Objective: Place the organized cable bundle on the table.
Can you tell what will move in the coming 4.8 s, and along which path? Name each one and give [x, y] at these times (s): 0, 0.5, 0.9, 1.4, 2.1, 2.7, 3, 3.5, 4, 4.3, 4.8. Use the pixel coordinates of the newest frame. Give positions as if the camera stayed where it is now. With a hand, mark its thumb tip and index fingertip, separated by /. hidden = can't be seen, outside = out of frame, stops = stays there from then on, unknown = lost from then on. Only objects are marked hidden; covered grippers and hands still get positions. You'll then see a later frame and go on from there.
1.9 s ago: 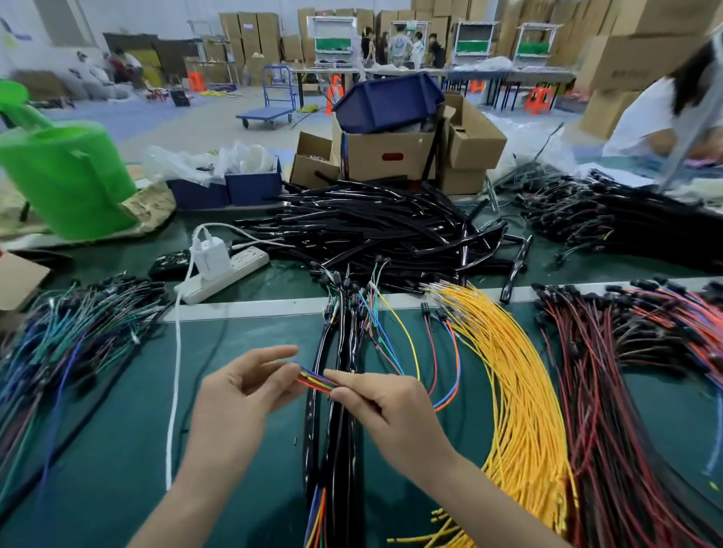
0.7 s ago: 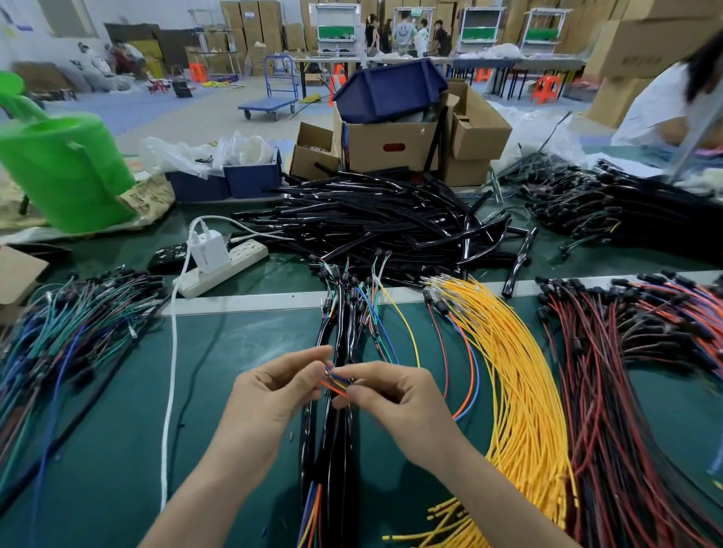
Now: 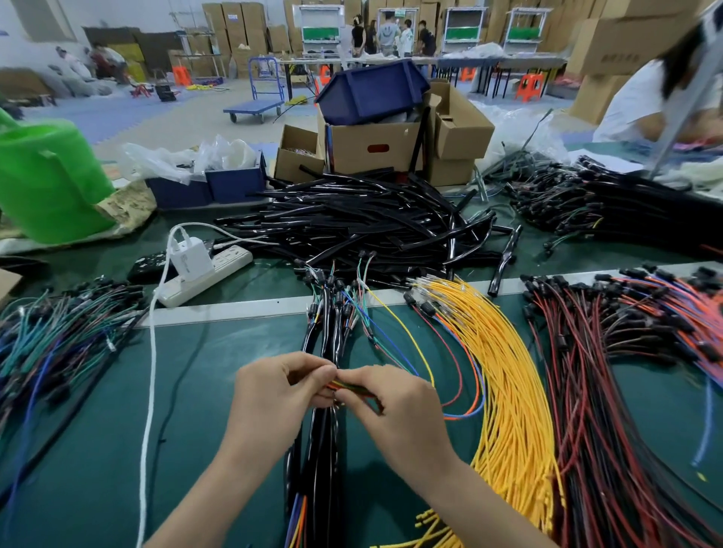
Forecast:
multicolored wire bundle: [395, 404] [441, 395] [444, 396] [447, 393] [436, 372] [428, 378] [431, 380] [432, 382] [428, 385] [424, 403] [368, 359]
black plastic sleeve: hidden hidden [416, 246] [426, 152] [235, 439] [208, 451] [204, 452] [203, 444] [199, 454] [198, 450] [132, 454]
left hand: [330, 373]/[340, 373] [400, 284]/[407, 276] [384, 279]/[398, 272] [418, 211]/[420, 215] [331, 383]/[341, 376] [341, 388]/[353, 376] [343, 397]/[358, 384] [345, 402]/[358, 397] [345, 401]/[346, 419] [364, 409]/[366, 423] [328, 363]/[313, 395]
right hand: [336, 393]/[333, 375] [365, 371]/[364, 365] [368, 366]/[367, 367] [374, 360]/[372, 353] [370, 361]/[363, 352] [357, 379]/[351, 372] [357, 387]/[349, 382] [350, 394]/[355, 391] [363, 386]/[359, 390] [360, 378]/[355, 385] [286, 329]/[301, 324]

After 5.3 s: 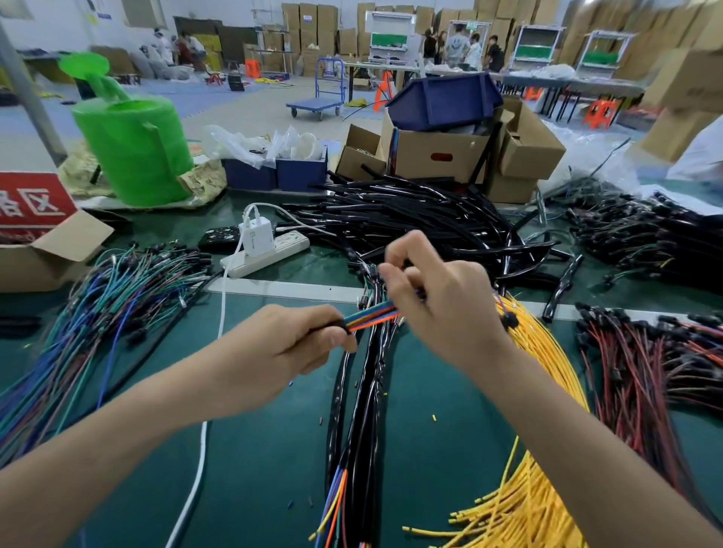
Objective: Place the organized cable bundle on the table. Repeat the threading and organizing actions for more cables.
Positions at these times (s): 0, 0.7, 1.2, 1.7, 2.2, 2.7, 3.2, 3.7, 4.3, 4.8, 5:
multicolored wire bundle: [390, 311] [400, 347] [399, 356] [404, 375] [391, 376] [395, 392] [366, 390] [369, 362] [364, 383] stops
black plastic sleeve: [192, 390] [214, 398] [199, 401] [227, 409] [232, 421] [244, 426] [293, 406] [366, 367] [363, 388] stops
left hand: [346, 327]/[354, 350] [368, 347]/[365, 387] [353, 355]/[331, 388] [388, 367]/[361, 392] [392, 381]/[375, 394] [378, 395]/[352, 416] [332, 392]/[328, 413] [339, 455]/[361, 440] [142, 356]/[113, 337] [115, 324]/[118, 326] [134, 315]/[122, 303]
right hand: [387, 257]/[392, 266] [395, 308]/[394, 316] [406, 376]/[434, 367] [382, 394]/[434, 373] [361, 402]/[364, 338] [398, 388]/[413, 375] [405, 389]/[426, 377] [423, 273]/[408, 222] [320, 357]/[340, 318] [318, 365]/[332, 335] [318, 366]/[331, 334]

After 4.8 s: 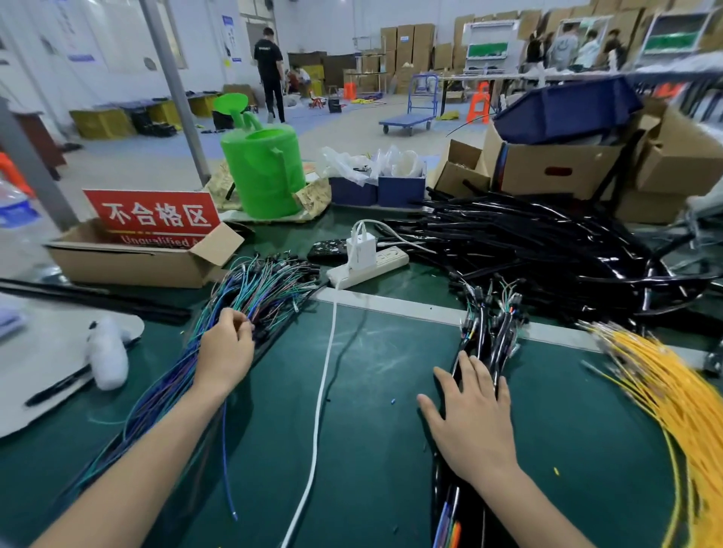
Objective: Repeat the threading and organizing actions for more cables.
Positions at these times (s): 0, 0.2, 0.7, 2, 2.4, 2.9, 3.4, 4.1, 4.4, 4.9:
green and blue wire set: hidden [232, 354] [220, 347] [414, 344] [467, 366] [492, 350] [488, 361] [492, 364] [495, 366] [474, 339]
yellow wire: hidden hidden hidden hidden hidden hidden [694, 463] [517, 406] [496, 428] [477, 426]
left hand: [245, 323]/[247, 324] [258, 316]/[250, 304] [243, 301]/[234, 299] [395, 348]/[413, 348] [349, 429]/[363, 451] [482, 422]/[494, 449] [487, 436]/[496, 452] [490, 442]/[506, 435] [490, 440]/[511, 431] [460, 407]/[477, 412]
right hand: [420, 387]/[434, 357] [421, 388]/[434, 356] [421, 389]/[433, 357] [457, 310]/[438, 325] [558, 299]/[560, 305] [627, 389]/[625, 386] [626, 330]/[633, 328] [517, 222]/[502, 243] [472, 271]/[459, 287] [500, 444]/[499, 468]

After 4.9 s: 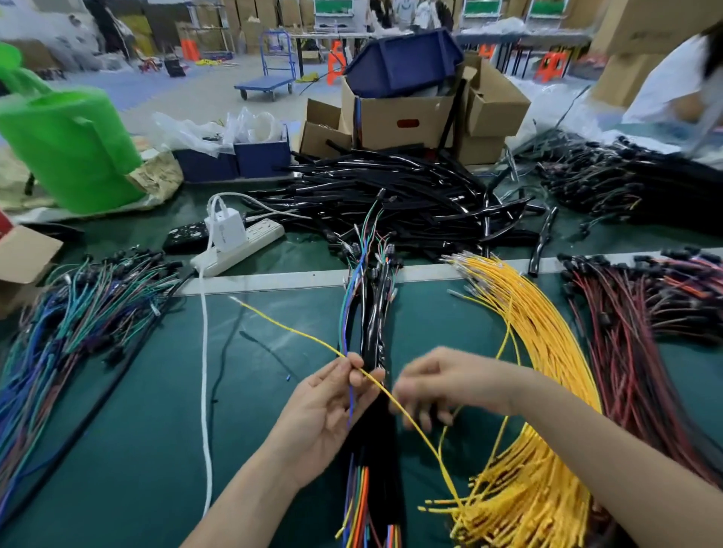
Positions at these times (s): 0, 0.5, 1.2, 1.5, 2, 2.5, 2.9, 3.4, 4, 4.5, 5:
green and blue wire set: [350, 294] [332, 290] [366, 309] [375, 305] [371, 313] [372, 311] [372, 314] [367, 314] stops
yellow wire: [367, 375] [350, 367] [346, 308] [353, 317] [348, 313] [349, 313] [347, 311] [343, 314] [339, 314] [338, 314] [341, 308]
red and black wire: hidden hidden hidden hidden [616, 388] [613, 349] [640, 186] [455, 278] [358, 313] [408, 334] [379, 317]
left hand: [350, 362]/[364, 363] [334, 356]/[350, 356] [356, 382]/[381, 377] [362, 406]/[385, 387] [360, 406]/[382, 390] [363, 407]/[382, 394] [366, 395]/[379, 397] [366, 399]/[377, 402] [366, 397]/[375, 397] [364, 393]/[374, 391] [361, 391]/[384, 381]
right hand: [390, 384]/[394, 404] [405, 447]/[403, 459] [347, 378]/[366, 375] [360, 383]/[374, 380] [573, 313]/[585, 308] [599, 266]/[598, 284] [659, 52]/[637, 93] [435, 179]/[424, 198] [373, 260]/[360, 264] [402, 251]/[385, 266] [378, 270]/[368, 267]

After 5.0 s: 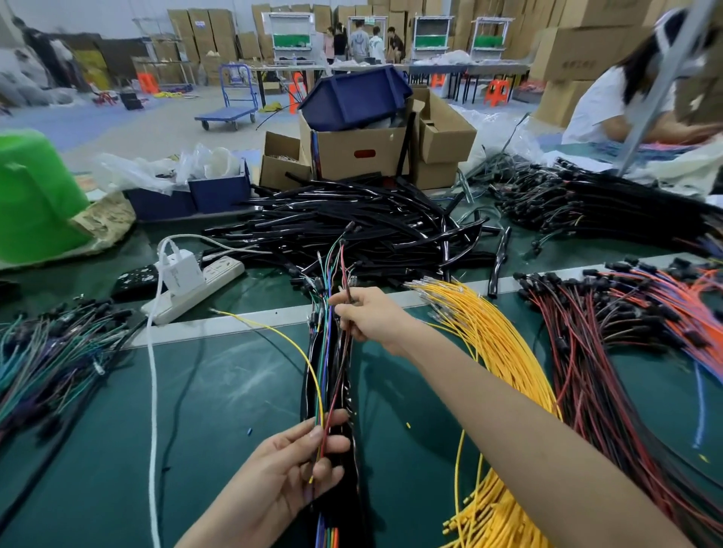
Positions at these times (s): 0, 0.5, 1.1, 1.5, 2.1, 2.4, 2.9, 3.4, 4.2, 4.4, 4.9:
green and blue wire set: [324, 356] [325, 345] [330, 342] [328, 342] [328, 344] [330, 342] [317, 340] [311, 335] [318, 336] stops
yellow wire: [300, 353] [300, 350] [303, 348] [302, 348] [304, 351] [306, 349] [290, 350] [283, 352] [289, 347] stops
red and black wire: [342, 356] [337, 362] [338, 364] [336, 365] [339, 361] [342, 359] [328, 357] [325, 345] stops
orange and blue wire: hidden hidden outside outside outside [663, 245] [368, 312] [358, 318] [348, 323] [350, 322] [337, 341]
left hand: [326, 441]/[350, 425] [314, 432]/[324, 436] [317, 426]/[353, 411] [308, 437]/[356, 421] [305, 443]/[365, 424] [325, 433]/[356, 436] [321, 426]/[325, 432] [319, 428]/[325, 430] [320, 427]/[342, 422] [319, 425]/[331, 431] [319, 427]/[327, 434]
right hand: [339, 306]/[329, 303] [384, 279]/[383, 288] [696, 327]/[701, 321] outside [641, 226]/[636, 263] [590, 166]/[593, 203] [352, 197]/[376, 240] unknown

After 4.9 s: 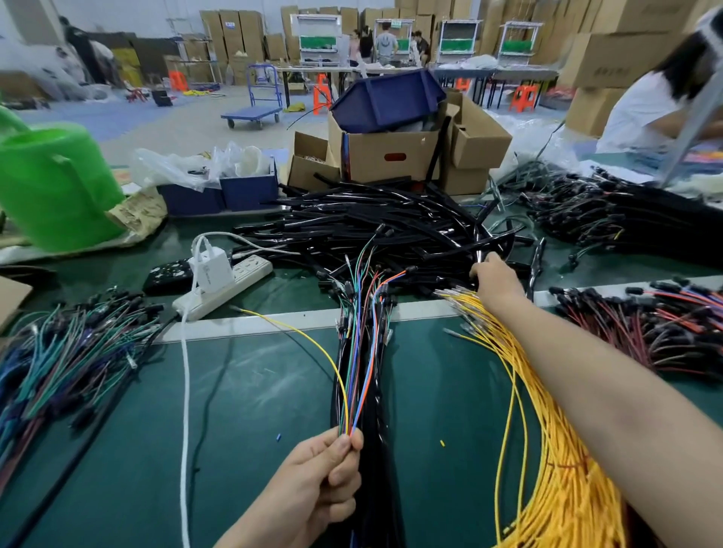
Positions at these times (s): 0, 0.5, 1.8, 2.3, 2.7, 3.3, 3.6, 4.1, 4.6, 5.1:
green and blue wire set: [354, 345] [353, 345] [520, 316] [547, 319] [550, 314] [549, 307] [547, 308] [545, 308] stops
yellow wire: [323, 351] [324, 348] [489, 306] [512, 310] stops
red and black wire: [363, 356] [365, 354] [516, 322] [539, 324] [541, 322] [543, 315] [541, 316] [539, 316] stops
orange and blue wire: [373, 350] [377, 345] [562, 332] [589, 339] [595, 335] [600, 333] [591, 326] [589, 328] stops
black plastic sleeve: [477, 243] [514, 183] [413, 420] [422, 421] [423, 417] [353, 412] [351, 417] [354, 425] [352, 421] [351, 428]
left hand: [352, 439]/[360, 447] [349, 436]/[360, 451] [427, 359]/[435, 354] [465, 363]/[460, 346] [471, 345]/[479, 343] [458, 354]/[455, 352] [463, 359]/[462, 361] [460, 361]/[471, 359] [465, 369]/[474, 358] [458, 369]/[464, 356]
right hand: [488, 277]/[481, 274] [552, 141]/[562, 144] [470, 341]/[460, 342] [483, 338]/[479, 338] [495, 333]/[497, 331] [516, 318]/[516, 316] [491, 328]/[487, 334] [491, 331]/[484, 335] [483, 339]/[476, 344] [476, 337]/[471, 342]

